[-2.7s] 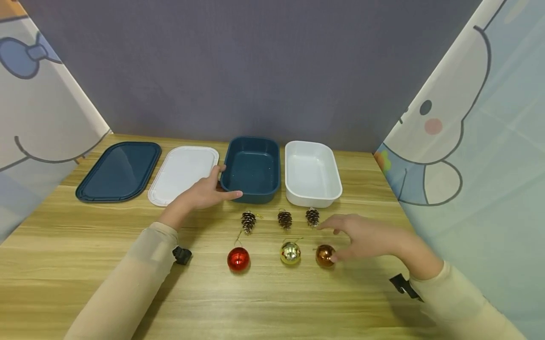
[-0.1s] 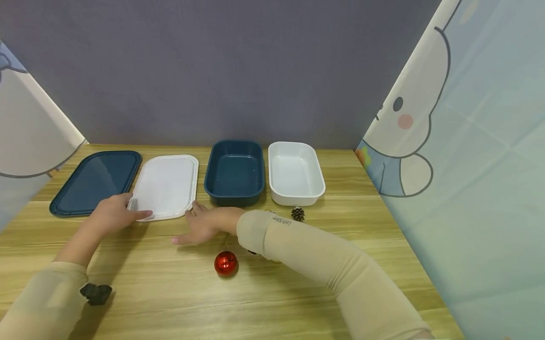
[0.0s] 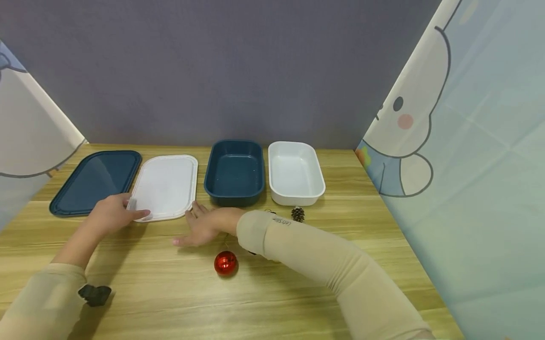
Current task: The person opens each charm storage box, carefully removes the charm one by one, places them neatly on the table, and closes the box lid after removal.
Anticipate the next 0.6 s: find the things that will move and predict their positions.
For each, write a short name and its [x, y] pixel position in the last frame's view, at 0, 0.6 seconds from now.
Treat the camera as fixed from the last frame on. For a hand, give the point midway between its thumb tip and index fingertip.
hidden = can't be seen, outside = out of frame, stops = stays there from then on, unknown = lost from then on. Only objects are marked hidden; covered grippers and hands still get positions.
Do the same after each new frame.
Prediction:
white box lid: [164, 188] [158, 178]
left hand: [131, 207] [115, 188]

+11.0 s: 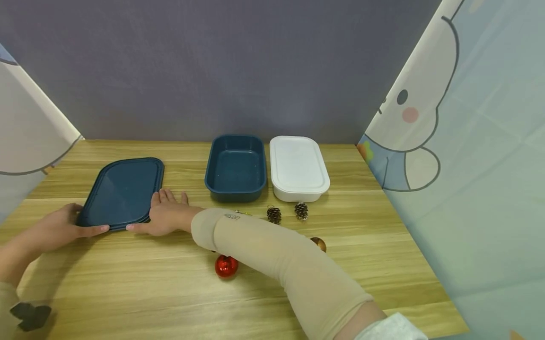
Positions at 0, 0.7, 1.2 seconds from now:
dark blue box lid: [122, 195] [114, 164] [148, 126]
left hand: [81, 220] [66, 187] [115, 161]
right hand: [132, 212] [127, 173] [174, 137]

